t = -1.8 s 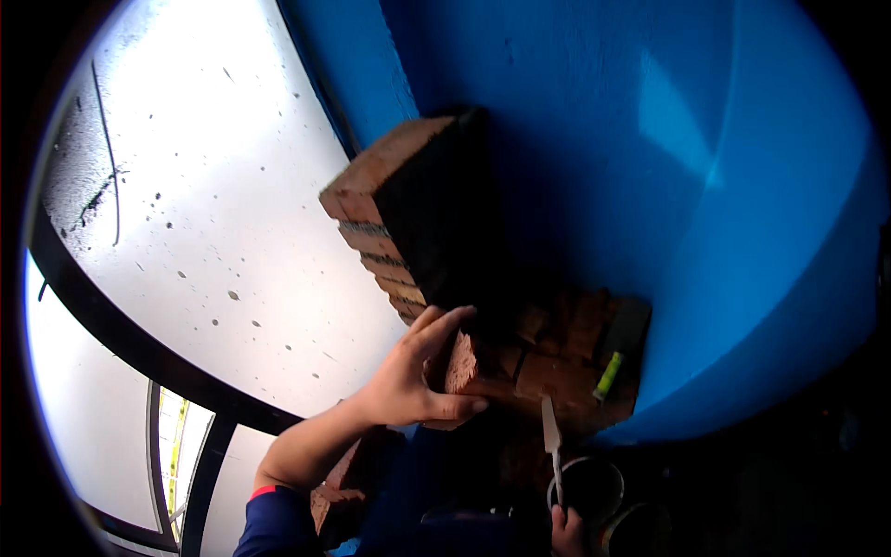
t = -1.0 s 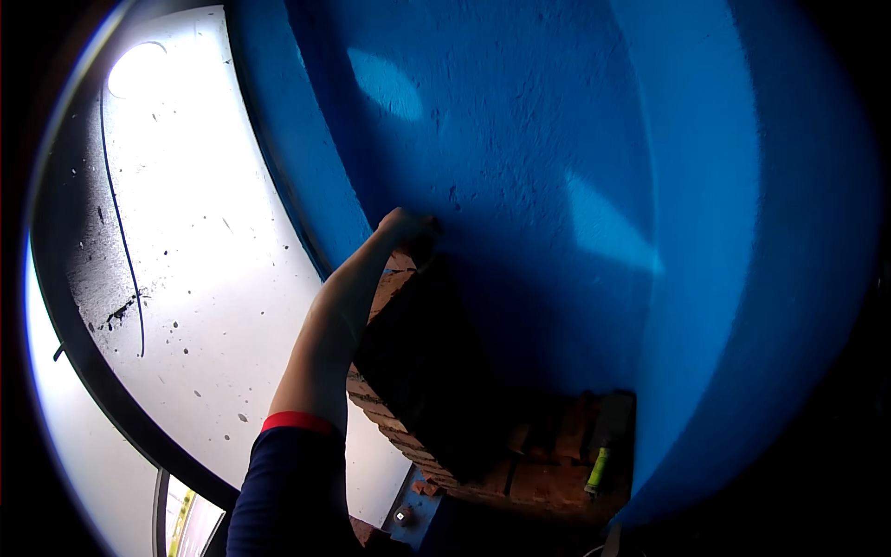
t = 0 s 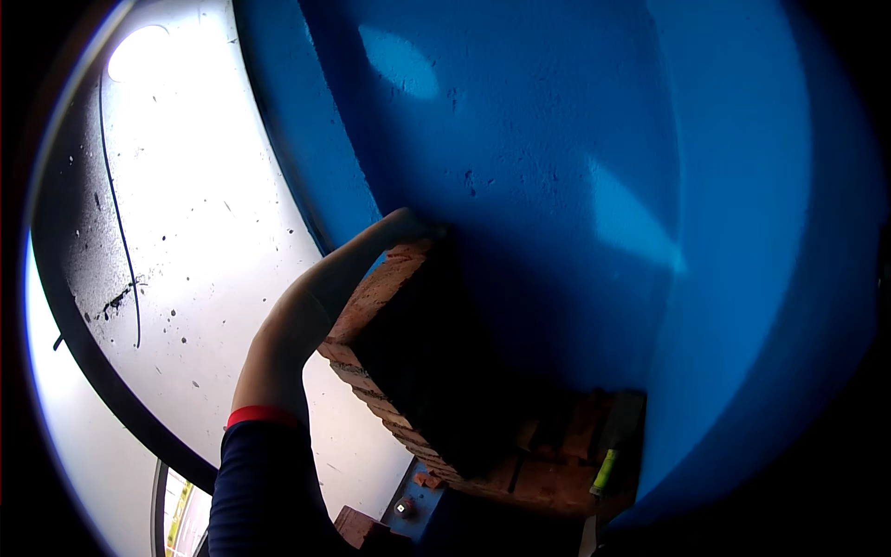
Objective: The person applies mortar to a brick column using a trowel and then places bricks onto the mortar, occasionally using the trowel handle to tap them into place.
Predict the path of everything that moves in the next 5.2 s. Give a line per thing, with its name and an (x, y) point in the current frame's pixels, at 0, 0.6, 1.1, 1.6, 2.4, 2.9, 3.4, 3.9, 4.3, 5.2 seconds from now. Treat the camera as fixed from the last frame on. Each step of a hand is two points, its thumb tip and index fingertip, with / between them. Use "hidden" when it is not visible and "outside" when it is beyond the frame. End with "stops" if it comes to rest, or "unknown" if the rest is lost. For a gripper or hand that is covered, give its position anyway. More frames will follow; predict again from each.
long all-metal brick trowel: (590, 538) (523, 295) (421, 220) (391, 206) (401, 208) (400, 232) (394, 243) (388, 224) (399, 248) (495, 333)
left hand: (446, 237)/(446, 222) (411, 257)/(422, 249) (413, 263)/(424, 247) (416, 263)/(427, 252) (419, 261)/(426, 254) (413, 263)/(423, 255) (413, 260)/(420, 257) (417, 267)/(421, 264) (407, 267)/(418, 261) (407, 260)/(418, 254)
right hand: outside (548, 416)/(555, 378) (465, 250)/(463, 229) (426, 222)/(422, 231) (404, 233)/(433, 221) (409, 237)/(422, 236) (408, 235)/(414, 244) (400, 243)/(407, 250) (417, 258)/(422, 271) (498, 352)/(486, 363)

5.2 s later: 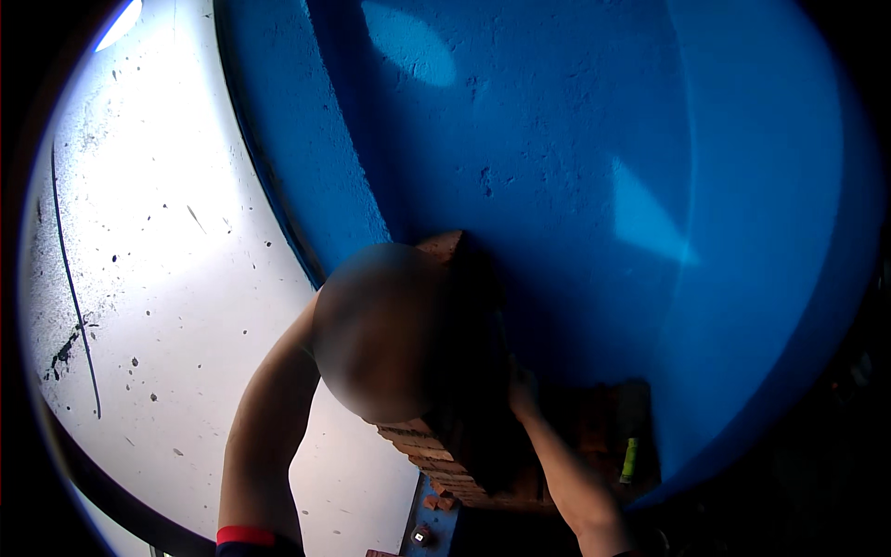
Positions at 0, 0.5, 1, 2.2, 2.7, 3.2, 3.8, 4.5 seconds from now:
small red brick piece: (444, 242) (443, 246) (435, 251) (428, 256) stops
long all-metal brick trowel: (505, 341) (499, 380) (490, 428) (474, 185) (556, 301) (540, 293) (535, 314) (503, 291)
left hand: (420, 272)/(426, 264) (425, 266)/(425, 265) (403, 262)/(410, 255) (468, 544)/(473, 538) (462, 546)/(467, 540) stops
right hand: (512, 360)/(498, 373) (508, 400)/(497, 422) (507, 473)/(500, 500) (528, 240)/(541, 269) (581, 328)/(584, 321) (568, 301)/(559, 320) (556, 314)/(548, 332) (535, 316)/(530, 338)

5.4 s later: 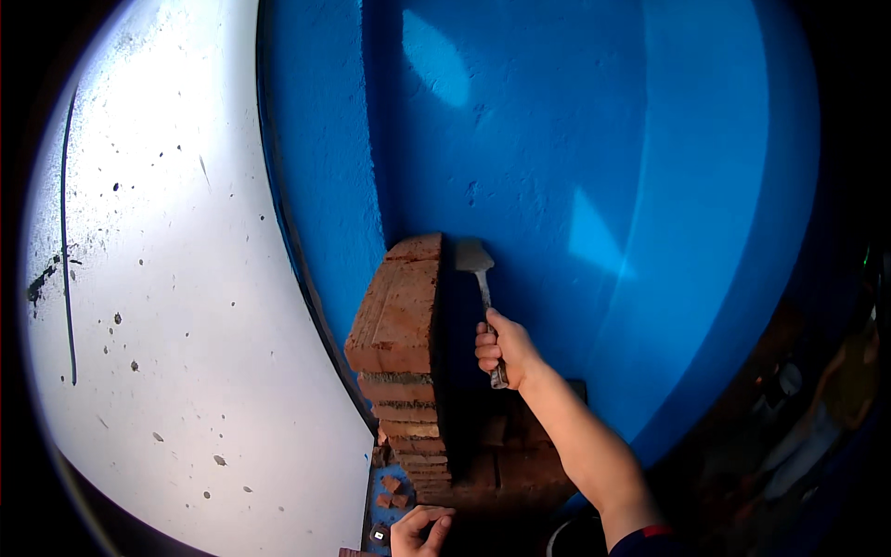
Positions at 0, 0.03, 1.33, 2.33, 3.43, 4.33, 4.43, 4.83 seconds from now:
long all-metal brick trowel: (483, 285) (489, 286) (477, 287) (350, 273) (374, 237) (559, 490) (552, 491) (427, 443)
left hand: (446, 519)/(450, 515) (446, 520)/(450, 515) (459, 516)/(459, 512) (430, 527)/(433, 521) (401, 539)/(402, 533) (470, 531)/(467, 532) (505, 540)/(497, 543) outside
right hand: (488, 309)/(482, 330) (491, 309)/(485, 330) (486, 308)/(482, 328) (366, 222)/(366, 210) (393, 194)/(393, 178) (575, 518)/(577, 530) (571, 518)/(576, 522) (474, 471)/(480, 467)

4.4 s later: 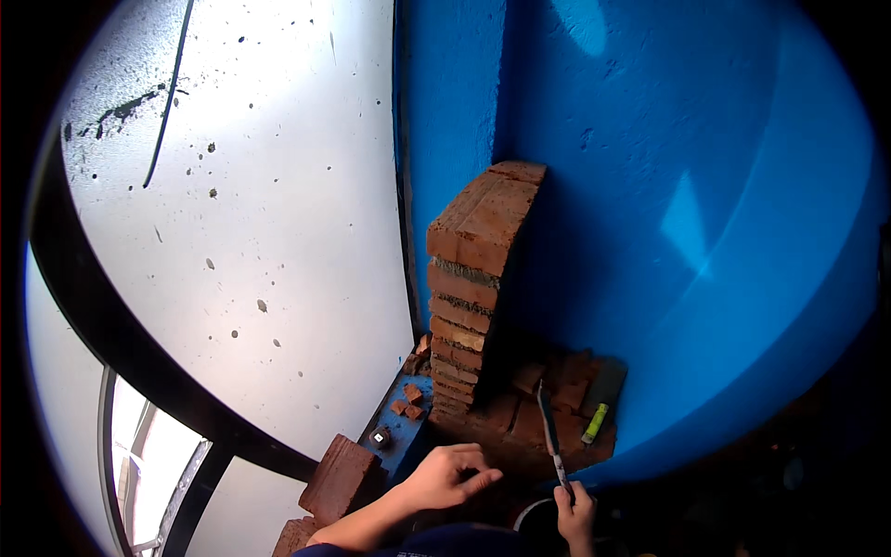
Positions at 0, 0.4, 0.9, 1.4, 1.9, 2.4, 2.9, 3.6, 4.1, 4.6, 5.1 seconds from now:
long all-metal brick trowel: (555, 451) (467, 351) (508, 336) (591, 264) (601, 203) (541, 330) (526, 332) (515, 327) (616, 162) (608, 300) (512, 469)
left hand: (497, 476)/(488, 476) (522, 552)/(521, 545) (493, 547)/(490, 539) (488, 524)/(484, 519) (495, 507)/(494, 502) (480, 501)/(482, 498) (485, 507)/(484, 501) (482, 508)/(483, 501) (474, 503)/(470, 498) (479, 490)/(479, 487) (551, 493)/(553, 491)
right hand: (561, 485)/(563, 493) (499, 394)/(505, 394) (542, 380)/(547, 378) (618, 341)/(608, 358) (604, 256)/(587, 278) (536, 371)/(516, 384) (523, 376)/(502, 402) (502, 342)/(480, 368) (599, 195)/(584, 222) (585, 348)/(574, 363) (526, 520)/(532, 509)

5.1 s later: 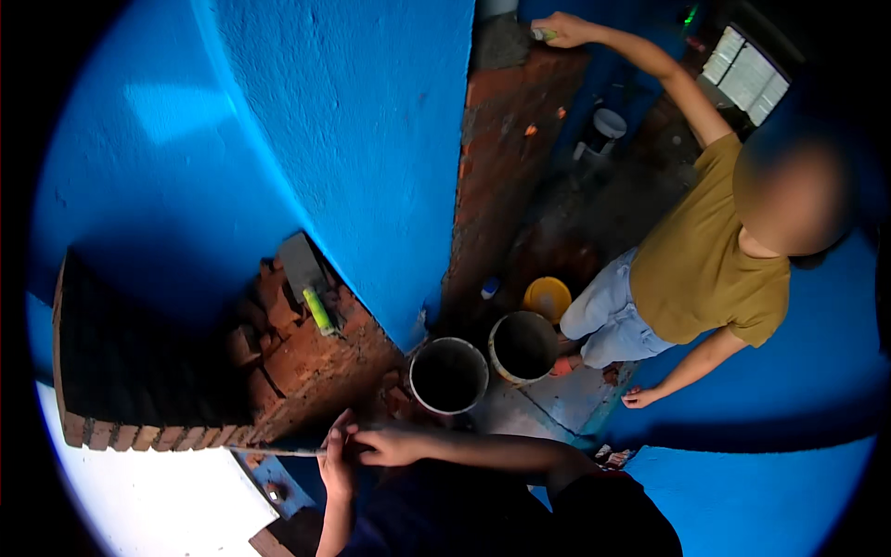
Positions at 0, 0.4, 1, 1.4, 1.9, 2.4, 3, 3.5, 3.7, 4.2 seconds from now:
long all-metal brick trowel: (290, 451) (319, 474) (410, 497) (411, 501) (420, 486) (410, 477) (406, 464) (415, 466) (412, 467) (328, 499)
green-handled trowel: (309, 287) (309, 287) (293, 293) (297, 268) (461, 409) (472, 369) (455, 381) (444, 377) (454, 378) (385, 421)
left hand: (333, 432)/(344, 415) (353, 479)/(356, 472) (426, 513)/(425, 512) (427, 519)/(427, 516) (440, 510)/(442, 511) (428, 501)/(430, 497) (426, 494)/(430, 492) (434, 491)/(437, 492) (436, 488)/(438, 490) (368, 524)/(371, 519)
right hand: (360, 459)/(353, 445) (498, 417)/(506, 416) (317, 321)/(327, 299) (320, 292)/(332, 272) (474, 421)/(487, 432) (478, 374)/(482, 372) (456, 390)/(468, 391) (462, 378)/(474, 377) (474, 380)/(487, 382) (452, 408)/(464, 424)

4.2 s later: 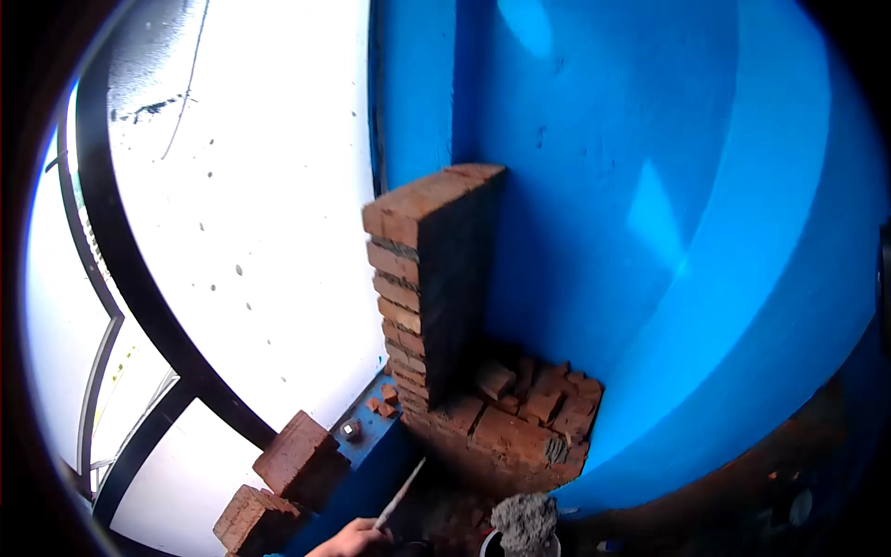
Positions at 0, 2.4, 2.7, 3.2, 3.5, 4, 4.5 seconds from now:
long all-metal brick trowel: (398, 497) hidden outside (408, 534) (408, 546) (403, 543) (317, 387)
green-handled trowel: (529, 536) hidden outside (520, 553) (514, 556) outside (542, 504)
left hand: (385, 536)/(390, 537) (401, 555)/outside outside outside outside outside (306, 442)/(317, 446)
right hand: outside outside outside (512, 554)/outside outside outside (568, 527)/(550, 537)

